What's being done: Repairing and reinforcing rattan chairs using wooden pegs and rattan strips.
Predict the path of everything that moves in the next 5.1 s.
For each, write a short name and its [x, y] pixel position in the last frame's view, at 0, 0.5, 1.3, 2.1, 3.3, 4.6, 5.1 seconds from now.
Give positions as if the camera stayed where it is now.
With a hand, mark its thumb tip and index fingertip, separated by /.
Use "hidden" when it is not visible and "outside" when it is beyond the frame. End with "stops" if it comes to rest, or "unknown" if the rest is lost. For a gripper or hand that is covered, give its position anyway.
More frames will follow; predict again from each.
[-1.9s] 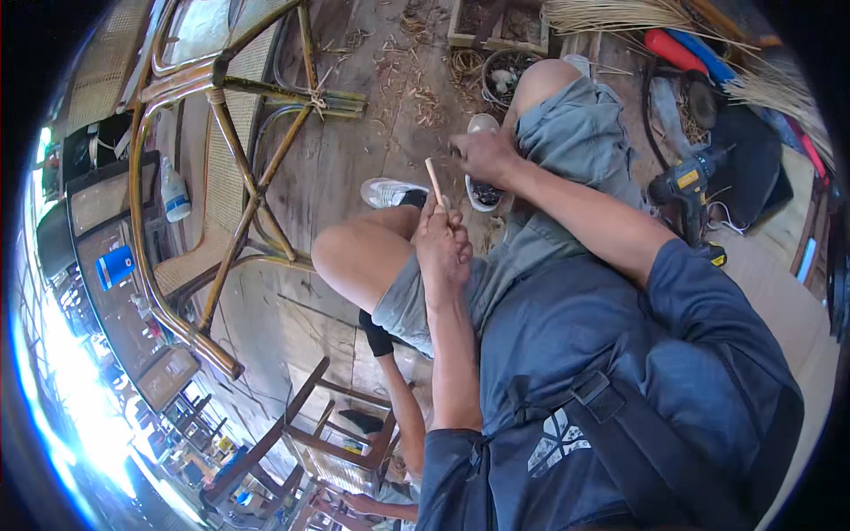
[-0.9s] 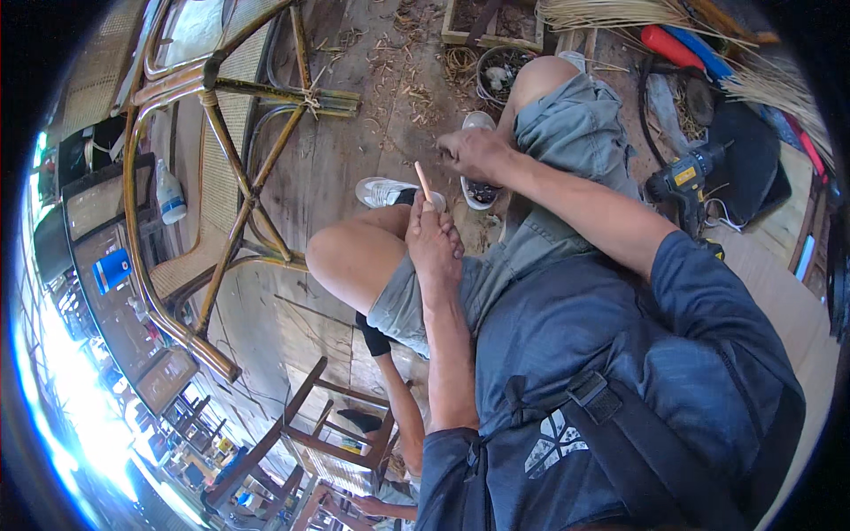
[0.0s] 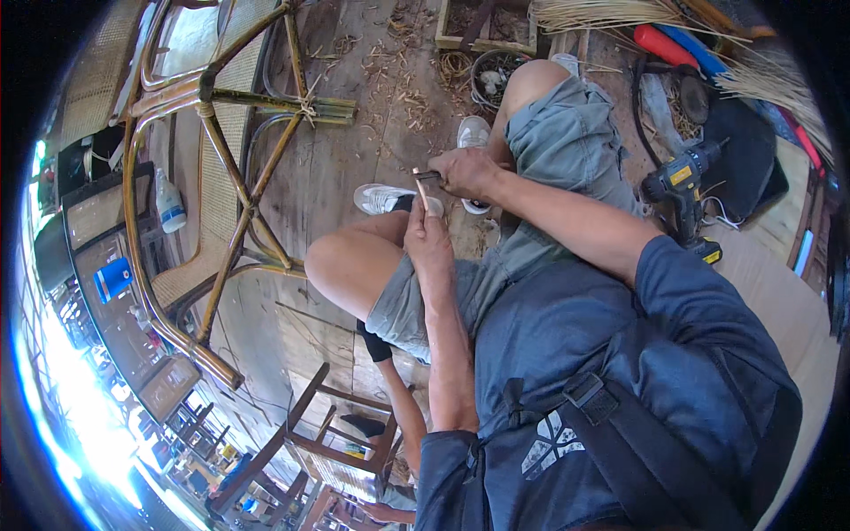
dark carving knife: [430, 175] [445, 134] [438, 178] [428, 197] [430, 188] [425, 198] [429, 187]
left hand: [435, 207]/[435, 189] [430, 223]/[433, 209] [422, 211]/[433, 202] [418, 211]/[421, 200] [426, 209]/[429, 197] [412, 211]/[417, 204] [411, 210]/[417, 193]
right hand: [441, 180]/[439, 175] [446, 149]/[453, 145] [439, 194]/[435, 189] [433, 191]/[430, 185] [433, 183]/[429, 179] [428, 197]/[430, 191] [427, 196]/[425, 185]

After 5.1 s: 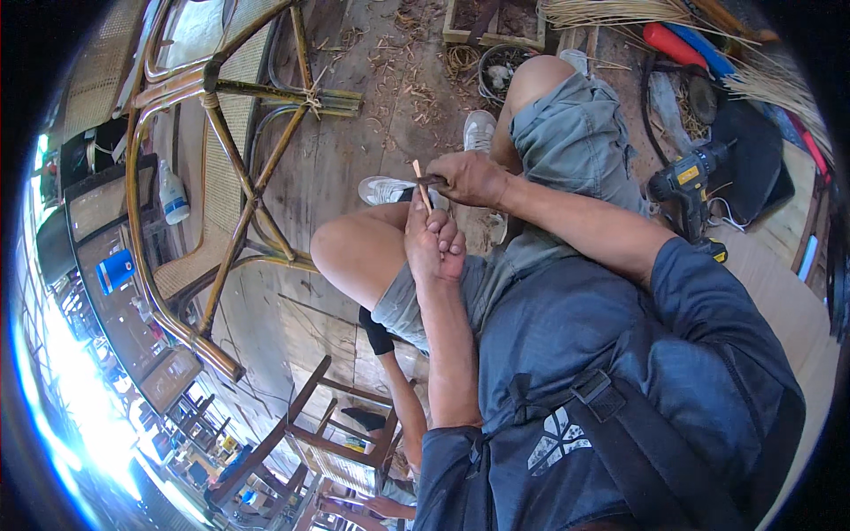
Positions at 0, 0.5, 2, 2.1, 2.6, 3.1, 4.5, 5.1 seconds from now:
thin wooden peg: [424, 190] [416, 216] [427, 149] [417, 152] [424, 154] [427, 163] [420, 167] [424, 171]
dark carving knife: [436, 181] [451, 127] [459, 116] [447, 139] [439, 151] [438, 160] [428, 181] [432, 131]
left hand: [418, 203]/[423, 186] [422, 232]/[425, 205] [430, 187]/[431, 175] [427, 186]/[429, 175] [433, 185]/[434, 175] [429, 191]/[435, 189] [425, 203]/[431, 201] [425, 201]/[434, 197]
right hand: [433, 189]/[431, 178] [451, 139]/[453, 135] [450, 137]/[451, 129] [445, 147]/[446, 140] [450, 156]/[449, 152] [453, 143]/[452, 140] [436, 174]/[444, 165] [437, 157]/[449, 155]

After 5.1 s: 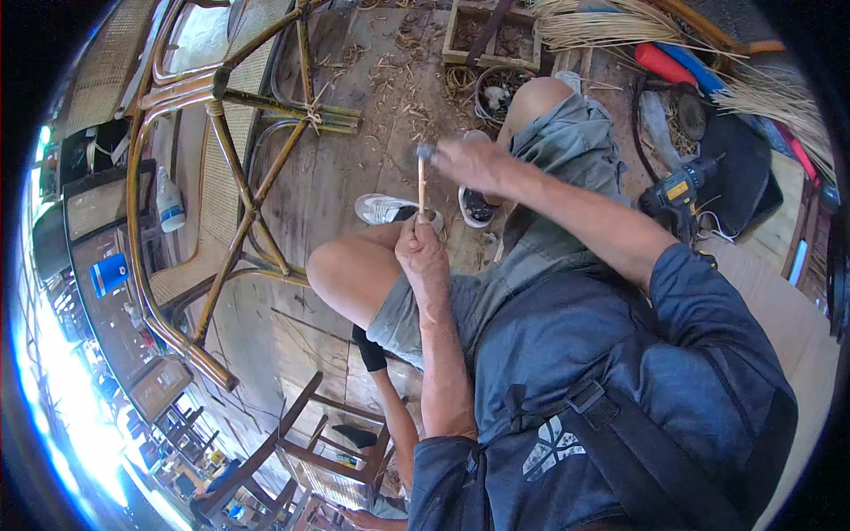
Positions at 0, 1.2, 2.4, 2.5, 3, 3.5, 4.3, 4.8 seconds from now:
dark carving knife: [429, 151] [433, 193] [422, 206] [429, 173] [431, 150] [424, 163] [431, 174] [424, 196]
right hand: [434, 177]/[445, 175] [439, 200]/[447, 190] [428, 193]/[438, 191] [431, 186]/[442, 183] [441, 160]/[449, 154] [432, 178]/[437, 175] [437, 183]/[443, 176] [436, 197]/[441, 187]

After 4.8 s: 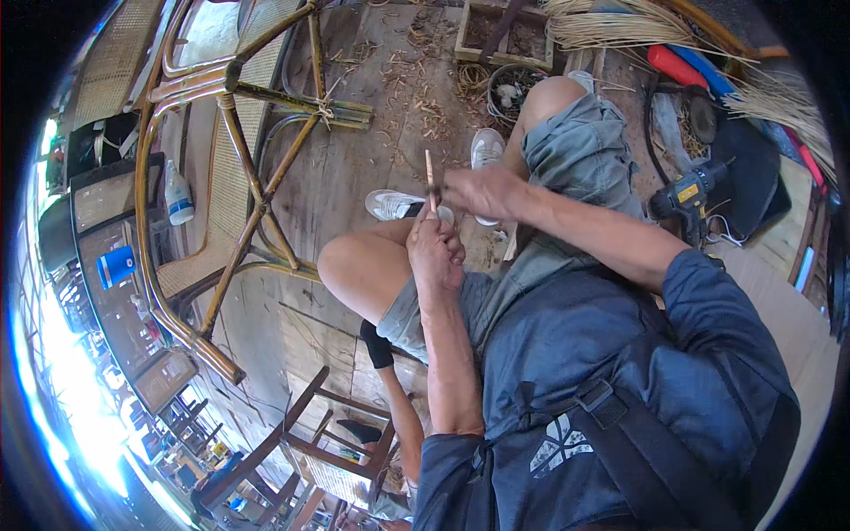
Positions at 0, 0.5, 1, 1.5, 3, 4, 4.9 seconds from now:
dark carving knife: [440, 190] [439, 186] [439, 196] [449, 170] [450, 157] hidden hidden
left hand: [436, 213]/[441, 199] [430, 211]/[434, 194] [434, 211]/[437, 195] [445, 208]/[450, 197] [444, 205]/[443, 193] [355, 142]/[349, 147] [414, 130]/[415, 119]
right hand: [451, 192]/[457, 181] [445, 193]/[452, 188] [446, 192]/[452, 185] [454, 174]/[461, 171] [462, 159]/[470, 167] [600, 113]/[589, 80] [439, 144]/[418, 125]

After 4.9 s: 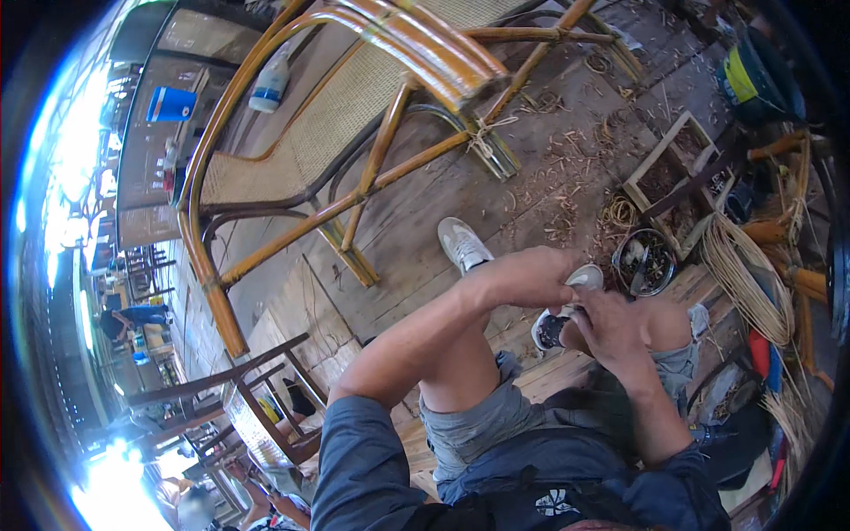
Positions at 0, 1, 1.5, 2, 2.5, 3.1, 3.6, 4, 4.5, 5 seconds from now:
thin wooden peg: hidden [629, 243] [618, 249] [743, 106] outside outside outside outside outside outside
rattan chair with woven cane seat: [359, 119] [375, 114] [373, 177] [366, 159] [370, 153] [398, 157] [410, 158] [423, 167] [412, 177] [399, 187]
left hand: [577, 298]/[577, 268] [425, 158]/[410, 160] [468, 184]/[449, 188] [472, 183]/[454, 188] [481, 188]/[459, 174] [523, 87]/[502, 52] [531, 85]/[514, 59] [541, 89]/[519, 69] [495, 93]/[465, 86] [513, 100]/[487, 74]
right hand: [580, 315]/[580, 288] [609, 263]/[607, 260] [601, 272]/[602, 270] [740, 99]/[733, 89] outside outside outside outside outside outside

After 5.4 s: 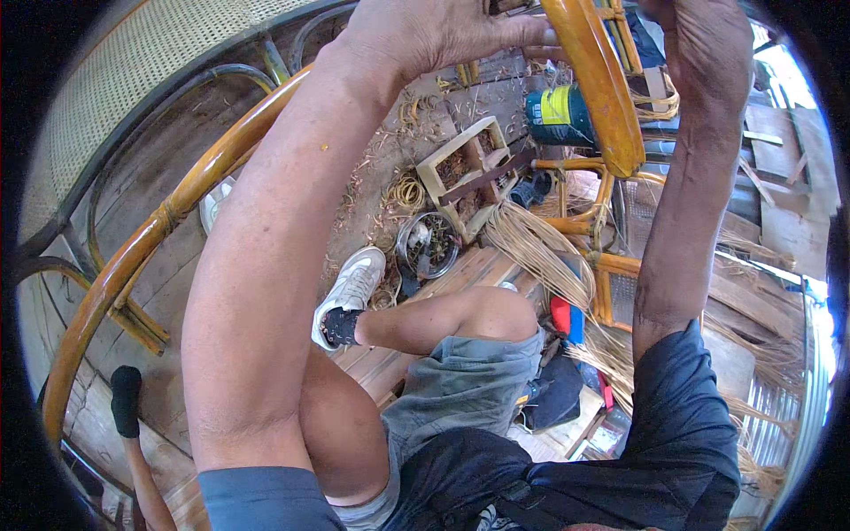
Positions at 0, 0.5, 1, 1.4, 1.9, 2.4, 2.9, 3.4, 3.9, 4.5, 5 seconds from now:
rattan chair with woven cane seat: [206, 86] [190, 106] [190, 111] [196, 91] [220, 80] [239, 73] [280, 27] outside [161, 71] [207, 50] [186, 89]
hammer with black wrapped handle: hidden hidden hidden hidden hidden [493, 432] [477, 425] [545, 392] [665, 306] [769, 153] [798, 185]

